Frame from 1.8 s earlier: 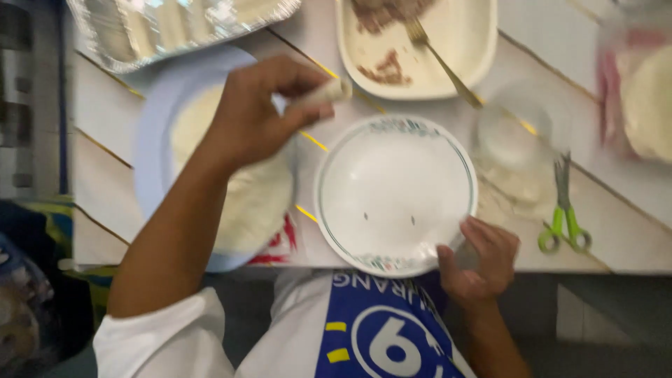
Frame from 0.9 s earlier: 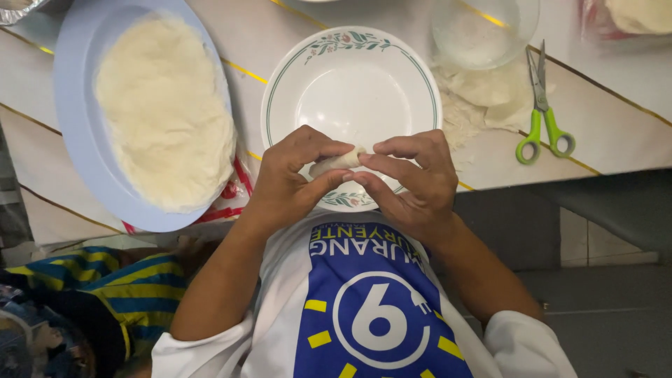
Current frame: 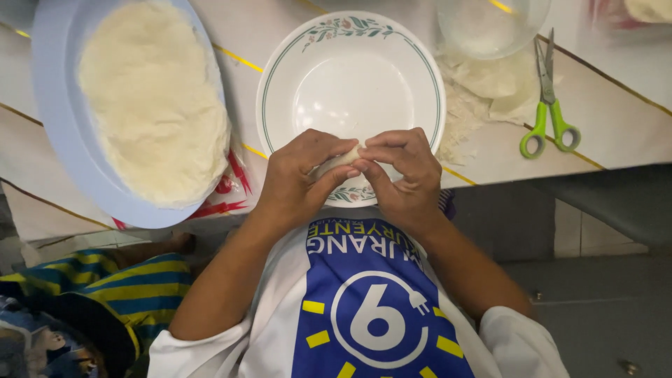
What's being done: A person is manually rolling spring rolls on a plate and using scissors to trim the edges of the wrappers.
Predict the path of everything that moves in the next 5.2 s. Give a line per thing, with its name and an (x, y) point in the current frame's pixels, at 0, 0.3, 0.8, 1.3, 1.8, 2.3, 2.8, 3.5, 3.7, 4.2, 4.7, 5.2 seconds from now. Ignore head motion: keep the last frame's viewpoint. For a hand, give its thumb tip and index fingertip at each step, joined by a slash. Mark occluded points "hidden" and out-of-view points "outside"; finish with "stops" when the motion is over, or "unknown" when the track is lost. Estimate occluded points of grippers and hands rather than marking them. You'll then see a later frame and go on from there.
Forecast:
white spring roll: (337, 162) (337, 157) (338, 158) (338, 158) (336, 158) (352, 148) (367, 140) (353, 141) (355, 139) (378, 139) (422, 134) (438, 142)
green-handled scissors: (548, 99) (548, 99) (548, 99) (548, 99) (548, 99) (548, 99) (552, 97) (551, 102) (551, 112) (586, 127) (455, 178) (455, 181)
left hand: (357, 168)/(359, 139) (353, 163)/(353, 132) (356, 163)/(354, 140) (354, 160)/(355, 143) (351, 163)/(351, 141) (366, 160)/(367, 135) (381, 151)/(381, 134) (365, 150)/(367, 133) (370, 150)/(370, 133) (392, 151)/(393, 134) (438, 152)/(437, 130) (459, 160)/(460, 142)
right hand: (357, 158)/(359, 150) (364, 161)/(368, 148) (358, 162)/(365, 148) (357, 157)/(361, 151) (359, 163)/(368, 152) (531, 143)/(552, 134) (547, 137)/(562, 123) (550, 142)/(567, 133) (552, 150)/(573, 143) (579, 166)/(603, 147) (447, 225)/(462, 179) (449, 228)/(457, 181)

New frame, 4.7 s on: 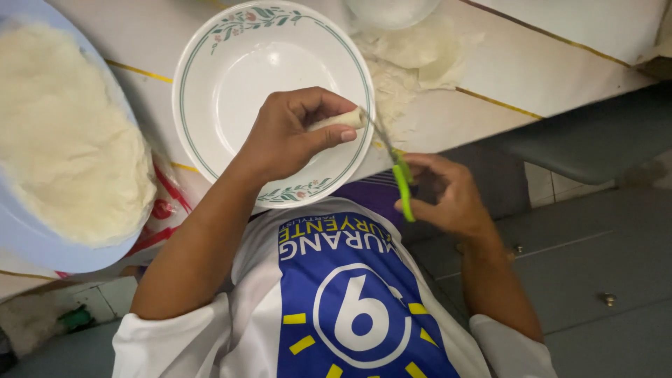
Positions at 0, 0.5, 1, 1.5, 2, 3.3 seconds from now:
white spring roll: (338, 122) (357, 127) (358, 129) (363, 125) (367, 127) (231, 96)
green-handled scissors: (395, 158) (401, 160) (399, 160) (401, 157) (400, 158) (374, 154)
left hand: (357, 137)/(354, 114) (380, 141)/(380, 122) (379, 141)/(380, 125) (382, 138)/(386, 123) (390, 141)/(391, 128) (239, 81)/(236, 72)
right hand: (392, 207)/(400, 158) (393, 210)/(394, 160) (392, 211)/(391, 164) (392, 207)/(391, 167) (392, 205)/(391, 171) (378, 195)/(380, 167)

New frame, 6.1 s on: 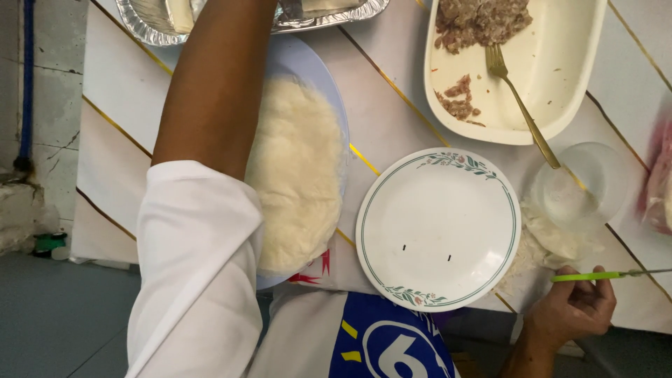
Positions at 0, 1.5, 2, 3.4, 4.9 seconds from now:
white spring roll: hidden (383, 40) (421, 198) (457, 279) (450, 293)
green-handled scissors: (620, 274) (617, 278) (618, 290) (591, 282) (588, 277)
left hand: outside (368, 1)/(359, 5) (419, 192)/(412, 167) (454, 279)/(447, 259) (457, 304)/(458, 282)
right hand: (574, 269)/(597, 269) (575, 277)/(601, 276) (571, 300)/(599, 291) (579, 314)/(585, 305) (474, 306)/(475, 302)

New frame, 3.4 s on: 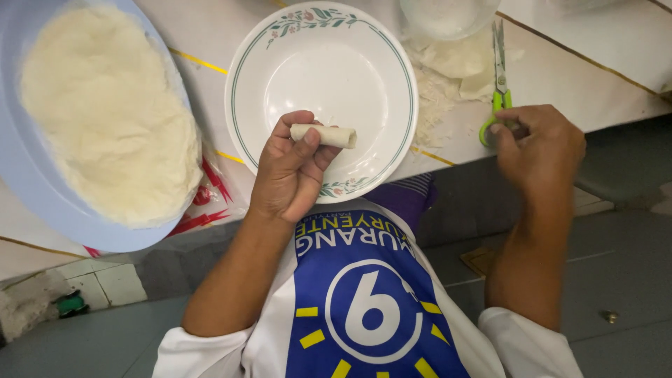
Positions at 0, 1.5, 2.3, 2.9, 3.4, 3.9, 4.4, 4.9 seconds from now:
white spring roll: (323, 135) (318, 151) (320, 149) (329, 153) (339, 152) (365, 154) (392, 138) (383, 140)
left hand: (315, 134)/(307, 119) (333, 160)/(328, 137) (334, 158)/(331, 137) (343, 164)/(340, 143) (351, 163)/(346, 142) (376, 164)/(375, 142) (406, 152)/(403, 129) (393, 148)/(395, 127)
right hand: (497, 128)/(499, 115) (344, 152)/(343, 148) (345, 153)/(350, 145) (352, 156)/(357, 149) (363, 163)/(371, 151) (411, 163)/(421, 147) (500, 130)/(517, 125) (509, 136)/(529, 121)

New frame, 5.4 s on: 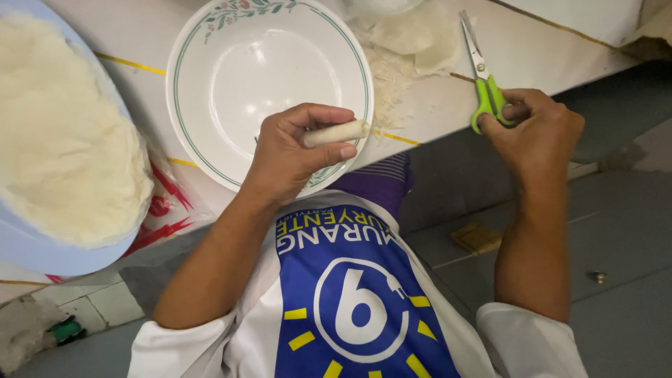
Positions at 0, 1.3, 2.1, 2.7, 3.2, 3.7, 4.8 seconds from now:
white spring roll: (336, 133) (368, 120) (365, 124) (363, 128) (362, 122) stops
green-handled scissors: (482, 73) (397, 159) (386, 160) stops
left hand: (357, 152)/(349, 119) (390, 131)/(385, 104) (386, 134)/(382, 111) (384, 137)/(378, 115) (381, 129)/(376, 113) (380, 127)/(375, 113) (382, 135)/(374, 115)
right hand: (484, 116)/(500, 94) (396, 210)/(389, 171) (382, 210)/(380, 173) (381, 212)/(378, 182) (391, 211)/(377, 181) (382, 209)/(371, 177) (383, 209)/(371, 177)

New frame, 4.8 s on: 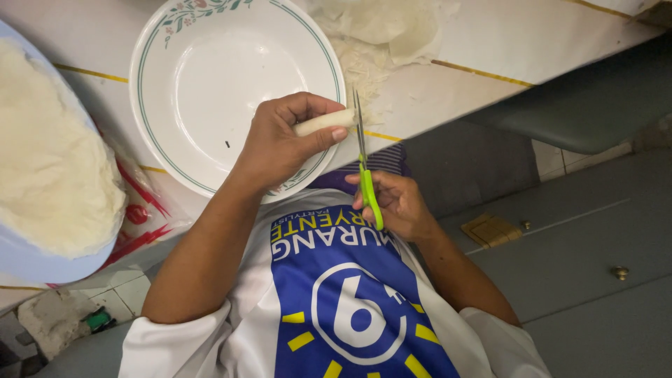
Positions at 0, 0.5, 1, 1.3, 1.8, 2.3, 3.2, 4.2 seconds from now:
green-handled scissors: (363, 161) (359, 161) (359, 162) (363, 163) (363, 160) (362, 157) (362, 156) (410, 148)
left hand: (348, 136)/(341, 114) (346, 134)/(340, 115) (344, 133)/(340, 119) (341, 126)/(343, 115) (343, 121)/(344, 121) (343, 120)/(345, 122) (341, 122)/(344, 126) (341, 132)/(339, 109)
right hand: (360, 212)/(351, 178) (356, 211)/(347, 179) (356, 214)/(348, 184) (358, 212)/(351, 183) (361, 214)/(351, 178) (363, 212)/(349, 177) (357, 206)/(350, 179) (387, 214)/(388, 146)

